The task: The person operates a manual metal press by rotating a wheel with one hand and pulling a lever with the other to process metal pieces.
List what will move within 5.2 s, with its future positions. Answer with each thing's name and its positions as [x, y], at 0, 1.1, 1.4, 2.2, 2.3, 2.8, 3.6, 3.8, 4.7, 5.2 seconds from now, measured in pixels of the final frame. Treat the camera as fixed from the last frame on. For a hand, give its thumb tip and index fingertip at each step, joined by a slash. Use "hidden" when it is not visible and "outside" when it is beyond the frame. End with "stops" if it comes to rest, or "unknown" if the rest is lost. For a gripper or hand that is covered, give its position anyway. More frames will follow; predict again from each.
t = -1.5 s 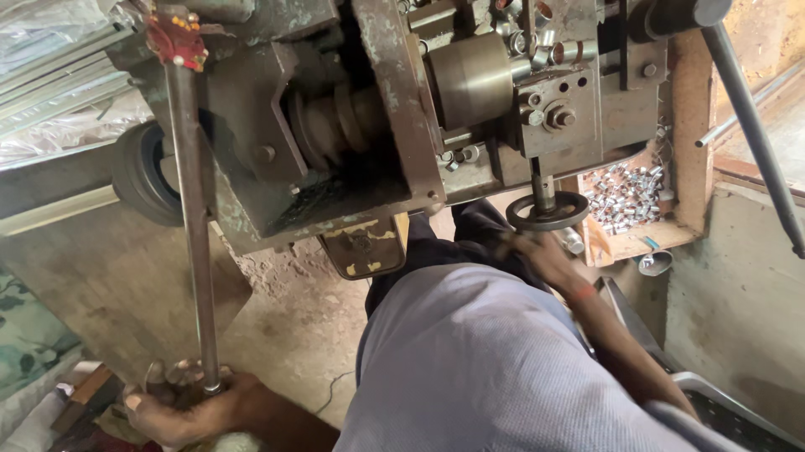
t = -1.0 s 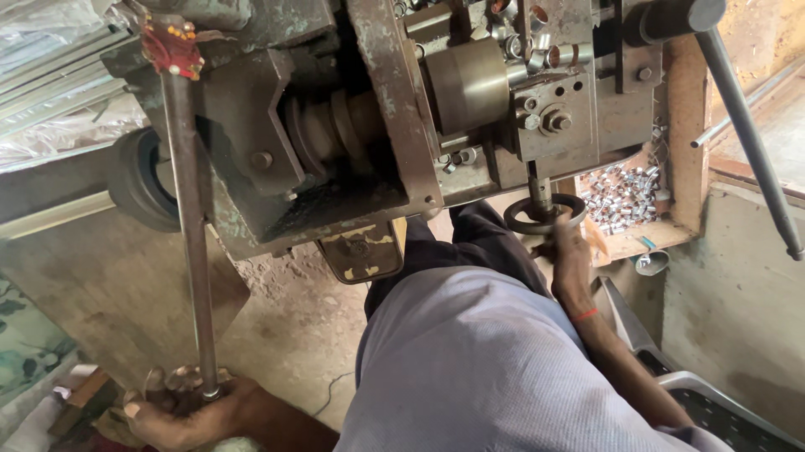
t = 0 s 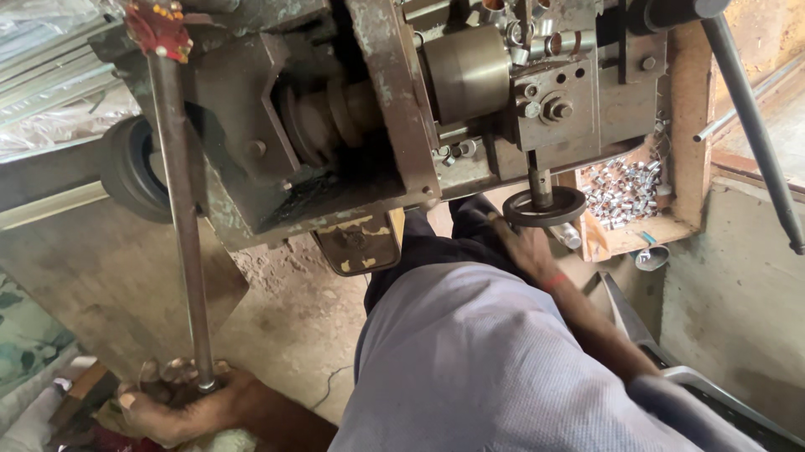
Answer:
left hand: [175, 366]/[126, 399] [173, 365]/[121, 407] [173, 373]/[130, 406] [170, 378]/[129, 403] [173, 373]/[131, 406] [155, 389]/[115, 420] [162, 373]/[118, 403] [174, 374]/[132, 407] [171, 379]/[130, 402] [156, 400]/[109, 430]
right hand: [494, 220]/[504, 218] [529, 215]/[527, 203] [572, 205]/[545, 207] [570, 211]/[547, 236] [517, 225]/[519, 235] [501, 233]/[502, 221] [516, 228]/[513, 225] [583, 206]/[551, 200] [501, 227]/[504, 226] [512, 223]/[507, 213]

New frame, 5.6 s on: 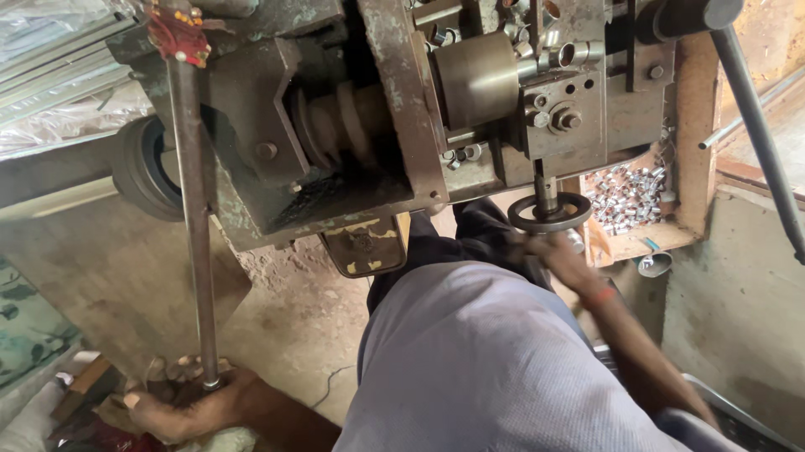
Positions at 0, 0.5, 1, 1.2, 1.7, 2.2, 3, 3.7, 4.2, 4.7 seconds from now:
left hand: [138, 409]/[111, 412] [173, 367]/[131, 399] [162, 387]/[136, 390] [163, 380]/[126, 396] [170, 373]/[128, 400] [200, 370]/[151, 405] [172, 375]/[130, 401] [168, 381]/[127, 409] [179, 369]/[144, 397] [180, 359]/[130, 402]
right hand: [531, 244]/[524, 244] [572, 215]/[549, 239] [612, 204]/[572, 228] [617, 199]/[580, 232] [569, 216]/[562, 222] [537, 223]/[531, 214] [592, 211]/[556, 217] [562, 217]/[549, 230] [538, 251]/[519, 247] [510, 234]/[513, 228]

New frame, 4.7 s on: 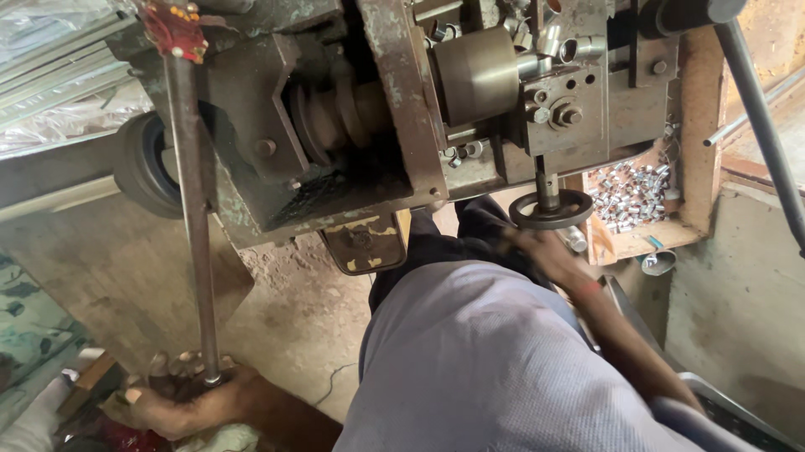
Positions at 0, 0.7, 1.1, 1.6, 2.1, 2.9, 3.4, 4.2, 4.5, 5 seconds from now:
left hand: [183, 354]/[133, 395] [188, 360]/[148, 393] [172, 368]/[135, 391] [187, 357]/[145, 390] [170, 376]/[118, 414] [180, 363]/[140, 395] [154, 394]/[125, 393] [140, 404]/[146, 366] [143, 398]/[152, 368] [180, 357]/[139, 392]
right hand: [514, 232]/[517, 225] [607, 205]/[568, 204] [618, 198]/[587, 232] [559, 214]/[555, 209] [543, 222]/[536, 211] [592, 210]/[556, 216] [624, 197]/[589, 231] [516, 229]/[510, 225] [519, 223]/[520, 219] [523, 235]/[524, 237]

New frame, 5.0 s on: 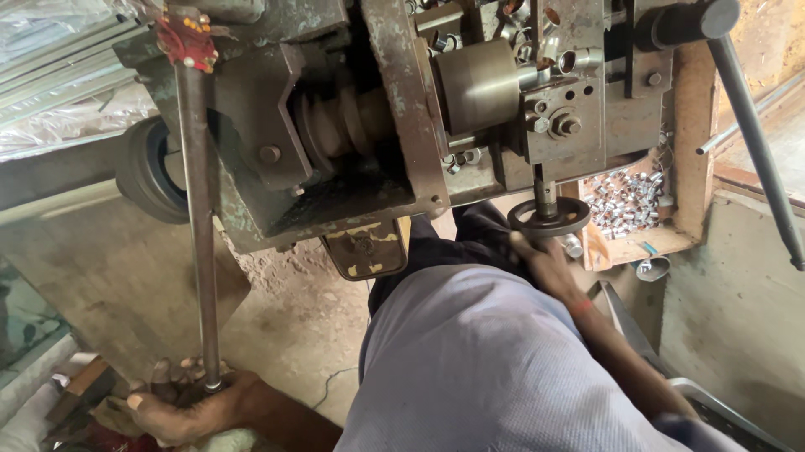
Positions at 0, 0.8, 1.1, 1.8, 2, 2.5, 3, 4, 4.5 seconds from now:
left hand: [176, 363]/[134, 400] [148, 395]/[115, 408] [176, 371]/[135, 398] [151, 396]/[135, 395] [182, 359]/[138, 400] [171, 383]/[147, 387] [189, 363]/[143, 399] [172, 384]/[124, 418] [185, 362]/[141, 395]
right hand: [519, 239]/[520, 240] [613, 199]/[579, 235] [519, 229]/[520, 238] [547, 226]/[538, 219] [516, 242]/[512, 239] [551, 218]/[536, 237] [611, 207]/[568, 230] [523, 224]/[520, 216] [567, 227]/[558, 216]

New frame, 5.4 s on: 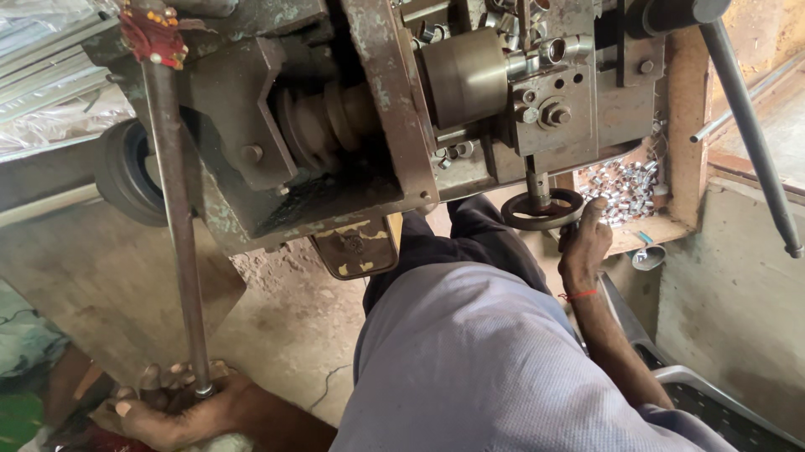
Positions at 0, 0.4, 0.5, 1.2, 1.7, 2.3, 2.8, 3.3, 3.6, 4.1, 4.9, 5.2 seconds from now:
left hand: [169, 363]/[117, 405] [163, 372]/[115, 408] [173, 368]/[127, 405] [176, 369]/[130, 407] [191, 369]/[120, 406] [191, 365]/[119, 403] [178, 364]/[119, 404] [173, 369]/[125, 408] [175, 370]/[129, 411] [185, 362]/[120, 406] [172, 371]/[114, 407] [179, 366]/[126, 406]
right hand: [605, 201]/[566, 232] [570, 208]/[550, 234] [500, 224]/[506, 224] [532, 219]/[526, 207] [508, 222]/[509, 220] [603, 201]/[561, 230] [534, 221]/[531, 230] [510, 240]/[505, 239] [522, 215]/[520, 216] [509, 233]/[510, 236] [603, 197]/[565, 227] [515, 222]/[518, 222]

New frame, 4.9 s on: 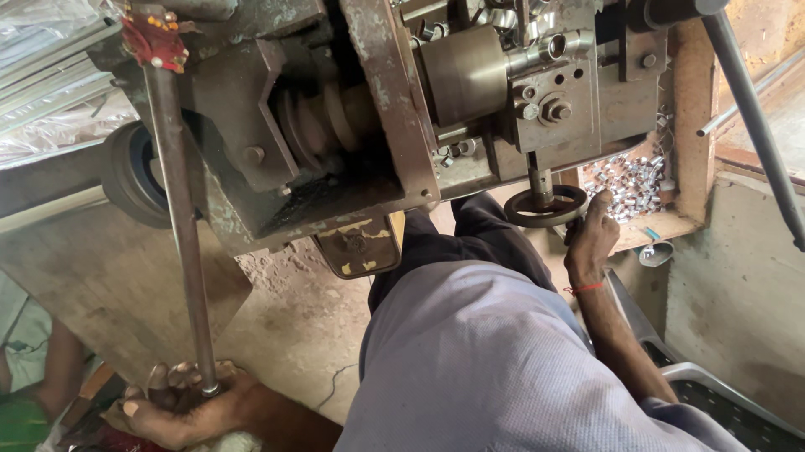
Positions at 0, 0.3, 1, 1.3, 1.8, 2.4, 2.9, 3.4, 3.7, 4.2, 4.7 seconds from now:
left hand: [177, 370]/[120, 406] [183, 365]/[131, 405] [191, 374]/[139, 414] [216, 366]/[124, 401] [199, 361]/[125, 401] [196, 366]/[129, 404] [190, 367]/[129, 408] [190, 366]/[139, 411] [178, 376]/[124, 407] [178, 374]/[134, 408] [154, 402]/[111, 422]
right hand: [611, 193]/[572, 223] [520, 218]/[523, 218] [537, 220]/[533, 204] [543, 231]/[538, 224] [579, 204]/[550, 217] [612, 191]/[577, 228] [558, 213]/[553, 216] [536, 220]/[526, 215] [572, 222]/[561, 220] [593, 205]/[554, 209] [616, 195]/[582, 231]

